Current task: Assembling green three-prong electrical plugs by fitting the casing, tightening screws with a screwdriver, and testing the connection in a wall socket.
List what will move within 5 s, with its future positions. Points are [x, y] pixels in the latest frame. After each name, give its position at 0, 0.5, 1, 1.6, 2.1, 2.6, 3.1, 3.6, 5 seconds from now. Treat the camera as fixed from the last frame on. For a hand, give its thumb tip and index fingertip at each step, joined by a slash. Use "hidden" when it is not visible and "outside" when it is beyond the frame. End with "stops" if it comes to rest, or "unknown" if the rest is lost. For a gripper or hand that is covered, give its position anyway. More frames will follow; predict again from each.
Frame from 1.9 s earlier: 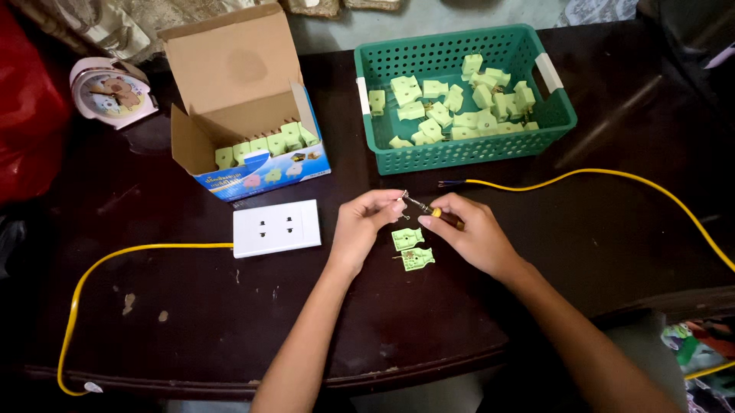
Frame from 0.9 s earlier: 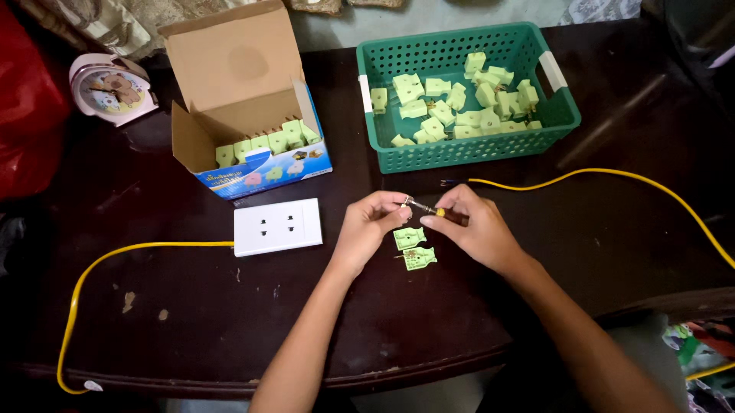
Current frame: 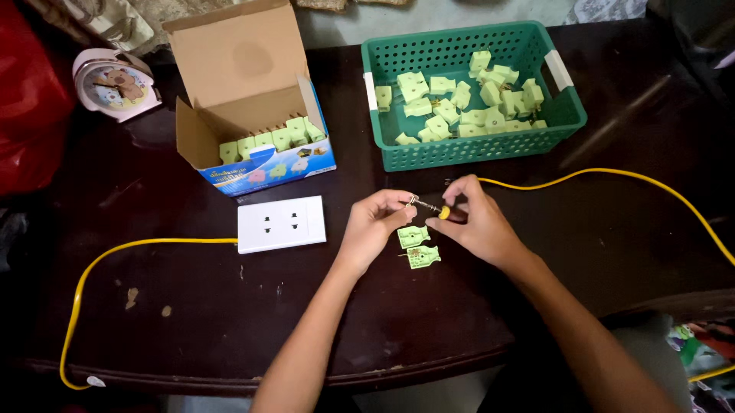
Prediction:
right hand: [433, 223]/[450, 198] [429, 220]/[441, 207] [431, 205]/[426, 199] [427, 228]/[447, 205] [429, 210]/[429, 202] [424, 230]/[442, 204] [429, 212]/[428, 206] [423, 227]/[428, 199] [430, 220]/[435, 209]

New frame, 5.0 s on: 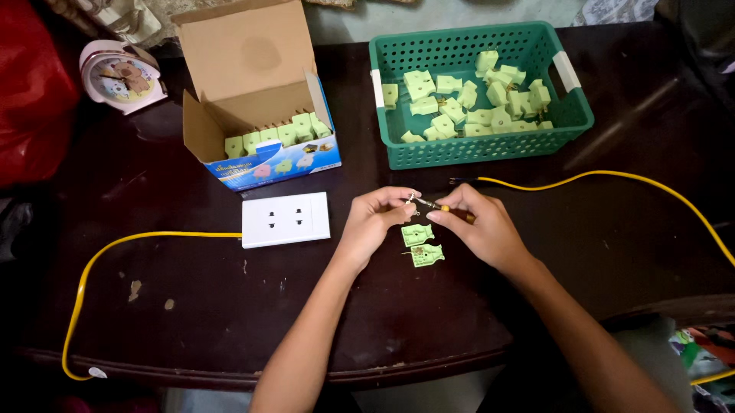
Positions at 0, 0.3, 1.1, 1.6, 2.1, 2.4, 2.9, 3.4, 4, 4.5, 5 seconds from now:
red and yellow screwdriver: [451, 211] [447, 211] [449, 212] [457, 204] [459, 204] [459, 204] [464, 207] [434, 225] stops
small metal plug prong: [410, 198] [410, 200] [410, 198] [410, 190] [417, 252] [415, 254] [414, 253] [412, 254] [412, 254] hidden hidden
green plug casing cover half: [417, 234] [417, 234] [417, 234] [417, 234] [417, 234] [417, 234] [417, 234] [416, 235] [426, 245] [422, 246] [417, 252]
left hand: [415, 210]/[416, 194] [415, 210]/[415, 195] [413, 209]/[414, 195] [408, 204]/[405, 191] [409, 258]/[417, 259] [404, 261]/[414, 263] [403, 267]/[409, 273] [414, 273]/[404, 254] [415, 269]/[405, 258] [414, 269]/[403, 253] [416, 279]/[405, 245]
right hand: [435, 218]/[440, 208] [439, 210]/[436, 214] [434, 216]/[438, 207] [444, 208]/[445, 201] [448, 203]/[449, 199] [449, 203]/[451, 198] [448, 209]/[456, 199] [428, 227]/[433, 218] [432, 247]/[433, 238] [427, 257]/[430, 249] [419, 264]/[424, 258]

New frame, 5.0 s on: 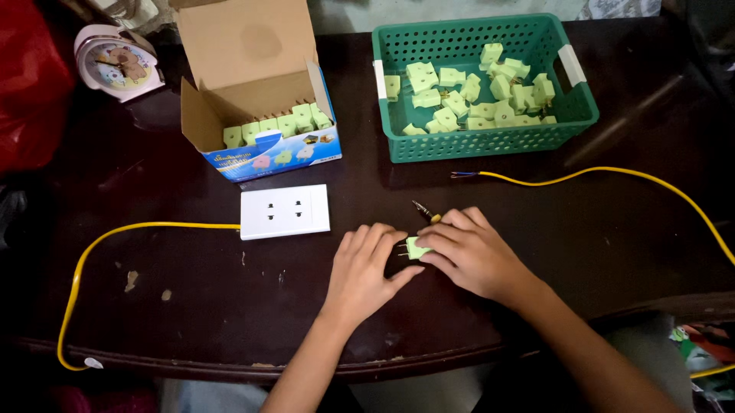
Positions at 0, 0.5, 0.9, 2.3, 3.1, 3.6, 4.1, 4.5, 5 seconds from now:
green plug casing cover half: [418, 245] [412, 243] [427, 232] [445, 198] [444, 194] [442, 194] [452, 176] [392, 163] [363, 152]
green plug casing half with prongs: [418, 250] [412, 246] [425, 234] [443, 200] [443, 196] [440, 196] [451, 177] [392, 164] [364, 153]
left hand: [417, 273]/[406, 237] [393, 227]/[393, 220] [411, 208]/[408, 194] [417, 209]/[414, 205] [437, 197]/[434, 186] [435, 196]/[429, 182] [455, 199]/[452, 180] [391, 166]/[390, 161] [360, 153]/[365, 153]
right hand: [420, 257]/[424, 251] [417, 257]/[420, 251] [432, 244]/[435, 239] [447, 212]/[448, 195] [456, 196]/[449, 189] [454, 195]/[445, 189] [456, 190]/[454, 178] [417, 187]/[411, 168] [402, 199]/[408, 200]

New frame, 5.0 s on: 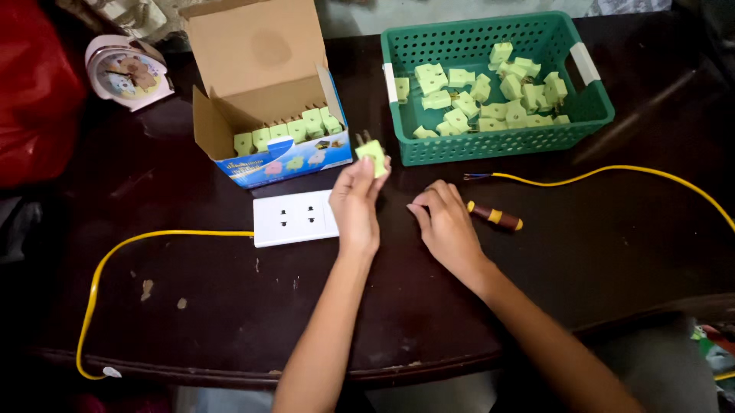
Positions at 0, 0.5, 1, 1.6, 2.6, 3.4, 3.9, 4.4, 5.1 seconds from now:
red and yellow screwdriver: [480, 211] hidden hidden [478, 211] [465, 200] [469, 205] [468, 212] [466, 206] [461, 216]
green plug casing cover half: [372, 158] [447, 197] [444, 197] [428, 186] [422, 182] [428, 180] stops
green plug casing half with prongs: [372, 159] [447, 199] [444, 198] [428, 187] [420, 182] [426, 179] stops
small metal screw: hidden hidden [449, 196] [429, 186] [427, 186] hidden hidden hidden hidden
left hand: [368, 160]/[374, 159] [442, 195]/[447, 197] [436, 189]/[447, 197] [419, 183]/[428, 188] [413, 185]/[417, 184] [424, 187]/[424, 182] stops
right hand: [411, 205]/[418, 205] [462, 197]/[467, 200] [455, 204]/[455, 203] [474, 219]/[482, 190] [464, 201]/[463, 197] [456, 212]/[467, 200] [451, 221]/[466, 199] [460, 204]/[459, 206] [457, 208]/[452, 212]

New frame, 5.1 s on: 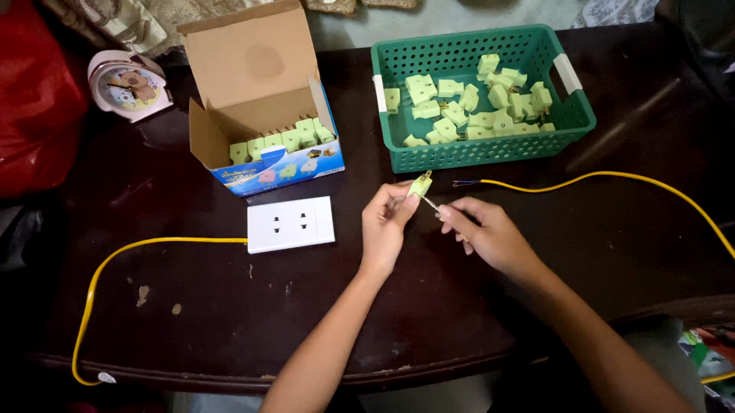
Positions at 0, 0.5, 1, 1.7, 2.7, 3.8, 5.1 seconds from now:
red and yellow screwdriver: [450, 220] [455, 220] [452, 227] [456, 226] [453, 225] [441, 240] [436, 239]
green plug casing cover half: [421, 187] [424, 189] [422, 187] [424, 188] [423, 187] [363, 161] hidden
green plug casing half with prongs: [419, 186] [422, 188] [420, 186] [423, 187] [422, 186] [363, 162] hidden
left hand: [416, 194]/[417, 190] [420, 197]/[419, 191] [418, 195]/[417, 189] [419, 197]/[419, 190] [416, 195]/[419, 176] [353, 164]/[346, 143] [288, 132]/[281, 126]
right hand: [447, 213]/[442, 216] [435, 230]/[444, 212] [446, 211]/[437, 223] [447, 206]/[440, 210] [448, 200]/[455, 225] [435, 217]/[424, 236] [429, 217]/[418, 234]

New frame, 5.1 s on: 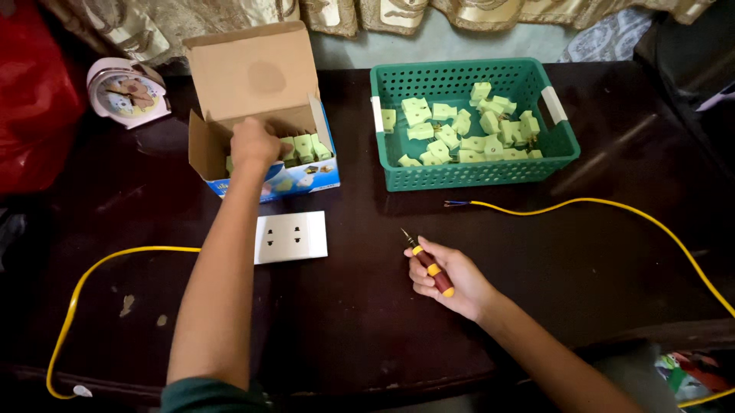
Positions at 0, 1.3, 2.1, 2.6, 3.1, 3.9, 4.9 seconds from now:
red and yellow screwdriver: [425, 259] [421, 261] [417, 261] [417, 260] [417, 260] [417, 262] [460, 205]
green electrical plug: [409, 162] [409, 162] hidden hidden hidden [392, 114] [412, 235]
left hand: [283, 146]/[276, 140] [301, 121]/[270, 112] [411, 159]/[409, 155] [413, 155]/[409, 152] [415, 154]/[412, 150] [381, 97]/[375, 72] [417, 246]/[414, 219]
right hand: [420, 237]/[408, 254] [415, 239]/[403, 254] [415, 235]/[397, 255] [415, 233]/[397, 254] [413, 235]/[398, 255] [411, 238]/[398, 255] [458, 218]/[462, 196]

